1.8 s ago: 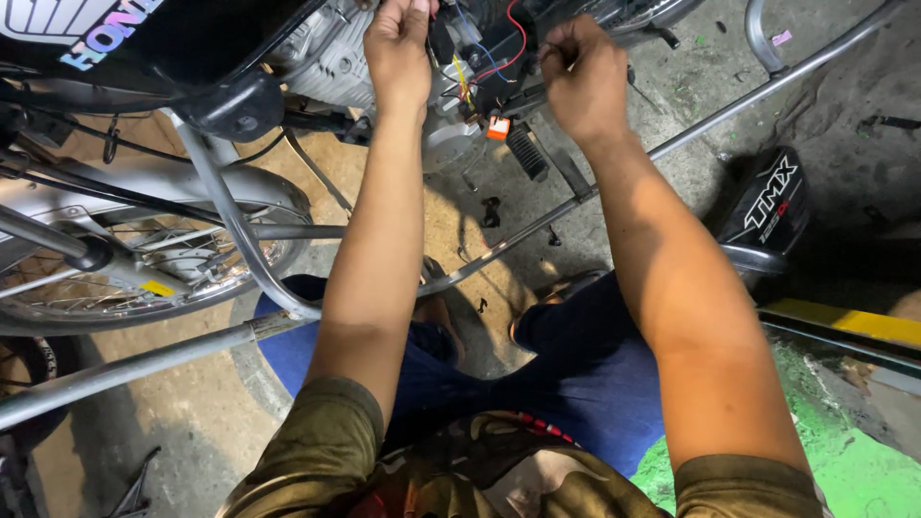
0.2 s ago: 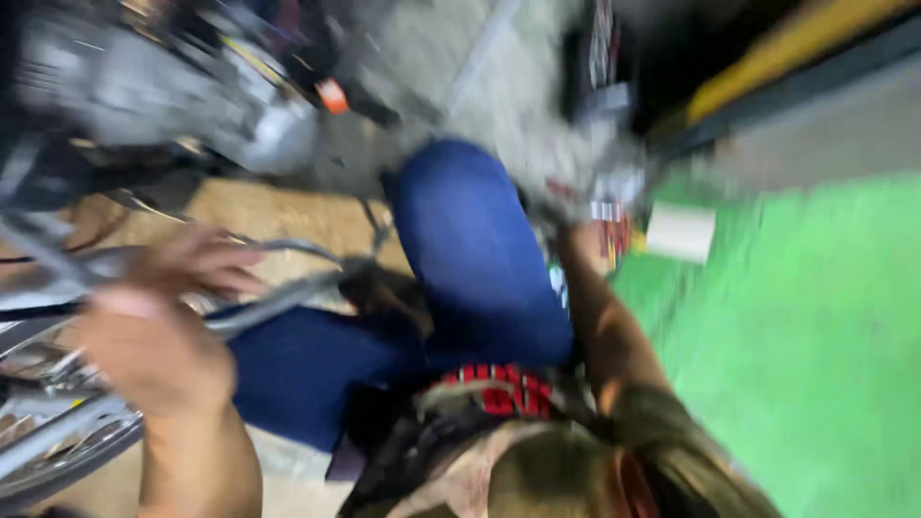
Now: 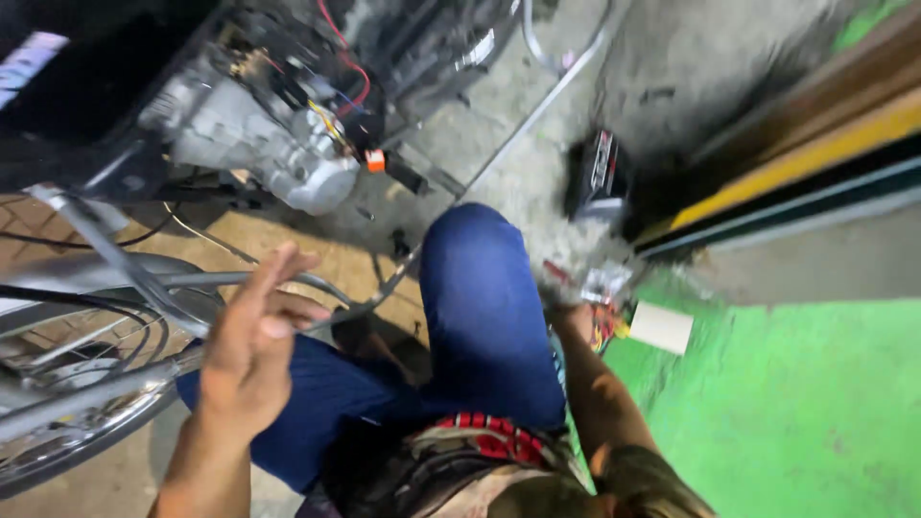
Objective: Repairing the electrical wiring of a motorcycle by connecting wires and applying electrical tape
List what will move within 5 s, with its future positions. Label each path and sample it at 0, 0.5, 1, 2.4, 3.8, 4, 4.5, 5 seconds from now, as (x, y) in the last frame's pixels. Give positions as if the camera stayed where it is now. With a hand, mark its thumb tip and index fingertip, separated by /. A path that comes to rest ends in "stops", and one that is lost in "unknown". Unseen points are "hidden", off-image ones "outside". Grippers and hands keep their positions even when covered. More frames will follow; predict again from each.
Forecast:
roll of black electrical tape: hidden hidden (366, 211) (283, 184) (296, 226) (310, 196) (344, 183) (377, 146)
strip of black electrical tape: hidden hidden hidden hidden (247, 232) (240, 220) (263, 208) (376, 179)
left hand: (278, 324)/(283, 252) (311, 341)/(289, 283) (307, 212)/(306, 170) (280, 192)/(275, 186) (158, 252)/(171, 261) (119, 261)/(137, 262) (135, 245)/(151, 248) (336, 211)/(350, 204)
right hand: (551, 299)/(565, 297) (577, 281)/(579, 285) (407, 193)/(392, 200) (306, 154)/(299, 160) (330, 212)/(330, 211) (336, 185)/(371, 181) (369, 174)/(400, 171) (394, 164)/(410, 159)

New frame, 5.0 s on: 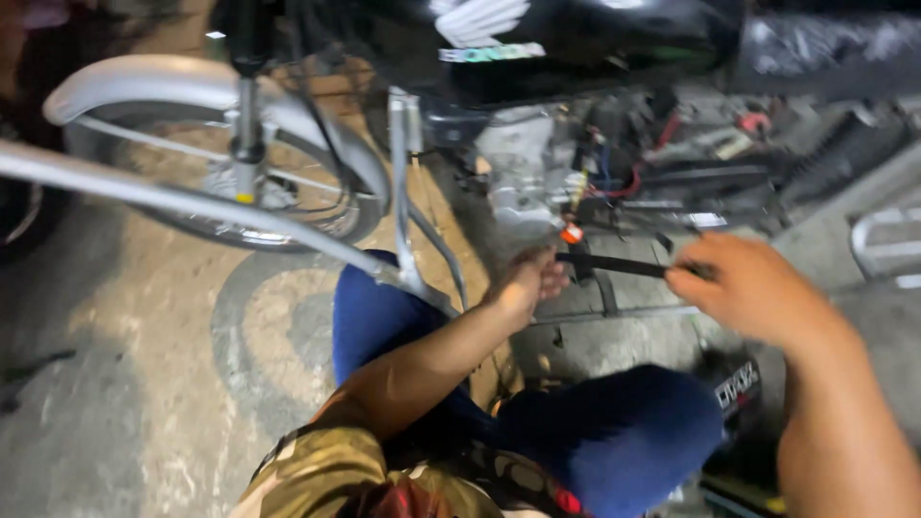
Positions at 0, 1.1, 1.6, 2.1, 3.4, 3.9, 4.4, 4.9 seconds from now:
roll of black electrical tape: (695, 270) (628, 256) (635, 279) (638, 294) (626, 295) stops
strip of black electrical tape: (616, 265) hidden hidden (560, 259) (645, 185) (619, 125) stops
black connector with colored wires: (586, 151) (586, 151) (586, 151) (586, 151) (586, 151) (589, 158) (584, 168) (580, 175)
left hand: (548, 250)/(559, 253) (628, 230)/(595, 269) (593, 269)/(603, 274) (565, 272)/(573, 263) (632, 194)/(638, 163) (592, 139)/(602, 123) (597, 141)/(608, 129) (599, 138)/(603, 130)
right hand: (671, 282)/(680, 285) (613, 274)/(633, 281) (671, 236)/(661, 238) (622, 298)/(642, 269) (649, 193)/(653, 167) (642, 127)/(634, 127) (634, 135)/(629, 110) (615, 135)/(631, 112)

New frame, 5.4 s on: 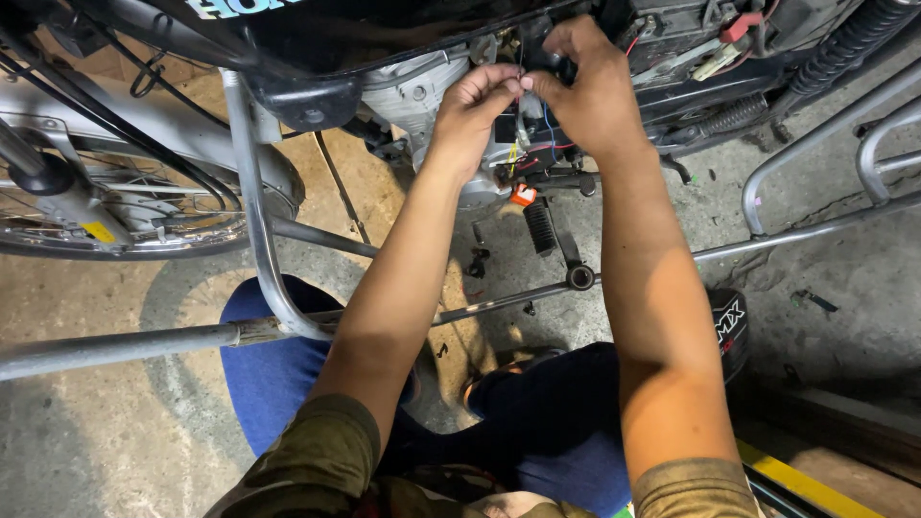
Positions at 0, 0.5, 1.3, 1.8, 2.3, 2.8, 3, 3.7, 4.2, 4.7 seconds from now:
strip of black electrical tape: (531, 65) (531, 72) (517, 81) (528, 79) hidden hidden hidden hidden hidden hidden
black connector with colored wires: (507, 127) (506, 121) (503, 123) (508, 121) (508, 127) (527, 124) (525, 128) (508, 128) stops
left hand: (517, 85)/(521, 72) (513, 78)/(521, 80) (503, 90)/(513, 73) (517, 83)/(520, 74) (505, 82)/(494, 76) (510, 100)/(519, 87) (512, 98)/(523, 82) (511, 94)/(509, 80) (513, 81)/(517, 86) (503, 80)/(510, 69)
right hand: (531, 77)/(549, 49) (550, 80)/(551, 57) (528, 84)/(533, 64) (524, 81)/(522, 72) (525, 81)/(521, 67) (536, 90)/(542, 84) (535, 86)/(536, 79) (512, 85)/(524, 84) (532, 85)/(533, 83) (525, 75)/(518, 75)

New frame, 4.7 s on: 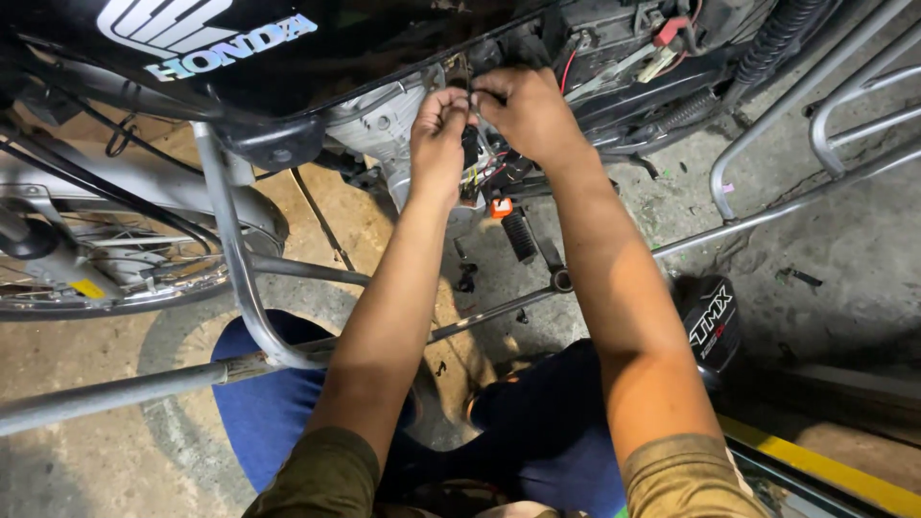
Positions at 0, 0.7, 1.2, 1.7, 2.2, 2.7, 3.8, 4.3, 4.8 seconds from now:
left hand: (461, 105)/(465, 94) (464, 104)/(468, 100) (455, 104)/(431, 113) (460, 115)/(449, 104) (466, 113)/(455, 104) (503, 147)/(484, 121) (471, 98)/(464, 92) (462, 101)/(464, 98) (461, 99)/(462, 95)
right hand: (479, 98)/(473, 99) (493, 81)/(482, 69) (467, 103)/(464, 102) (466, 103)/(465, 104) (469, 99)/(466, 103) (460, 101)/(464, 100) (478, 91)/(468, 80) (482, 92)/(475, 87) (475, 97)/(469, 87)

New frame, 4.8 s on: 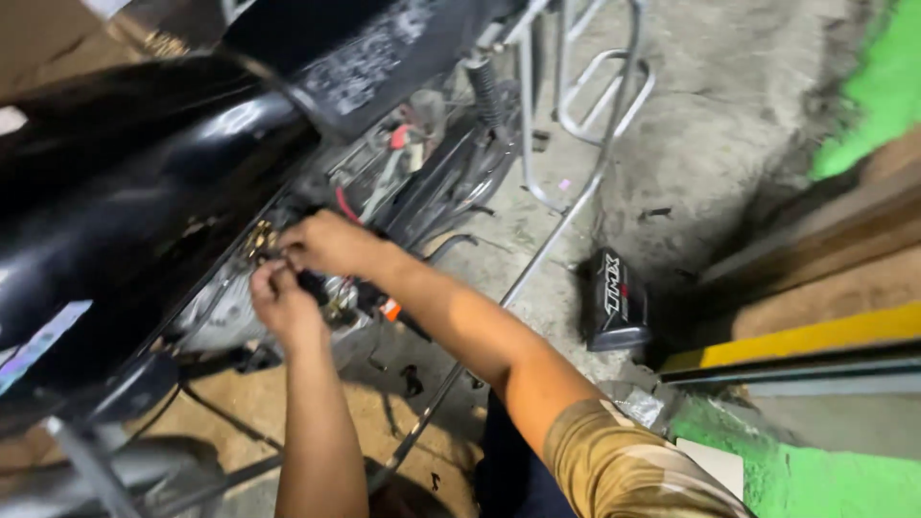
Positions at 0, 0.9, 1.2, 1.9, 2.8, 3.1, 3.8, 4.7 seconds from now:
black connector with colored wires: (311, 285) (307, 289) (323, 301) (311, 284) stops
right hand: (285, 259)/(277, 255) (282, 262)/(282, 244) (260, 283)/(281, 263) (302, 256)/(283, 249) (320, 260)/(283, 247) (308, 256)/(284, 246) (294, 251)/(287, 247) (285, 252)/(279, 246)

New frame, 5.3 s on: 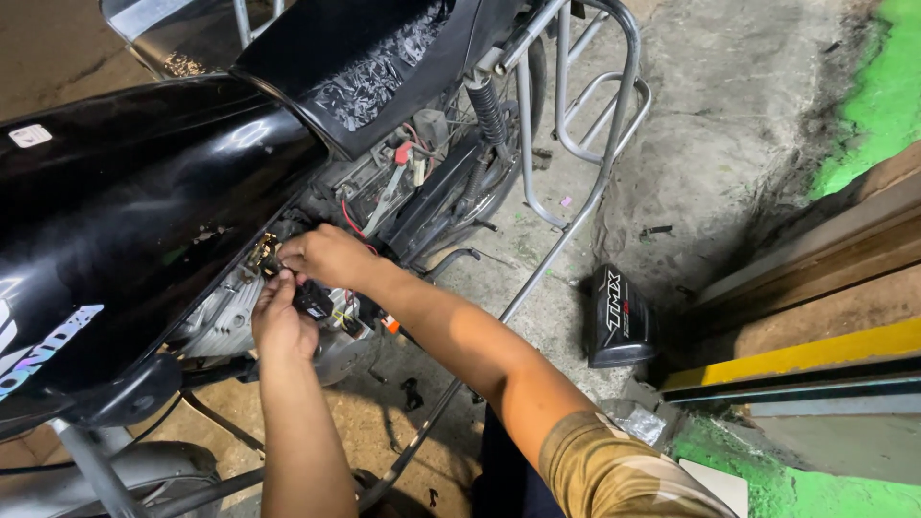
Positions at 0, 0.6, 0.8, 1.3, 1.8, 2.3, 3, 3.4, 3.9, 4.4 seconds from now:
left hand: (287, 269)/(290, 275) (284, 271)/(289, 287) (290, 279)/(284, 295) (292, 274)/(293, 272) (282, 274)/(284, 271) (282, 269)/(289, 270) (281, 273)/(287, 277) (284, 272)/(285, 274) (289, 267)/(293, 274) (286, 279)/(286, 290)
right hand: (282, 266)/(273, 264) (285, 256)/(281, 252) (278, 276)/(286, 263) (276, 275)/(279, 265) (314, 267)/(288, 260) (287, 270)/(282, 264) (293, 265)/(288, 263) (286, 268)/(276, 266) (283, 265)/(276, 264) (270, 281)/(283, 269)

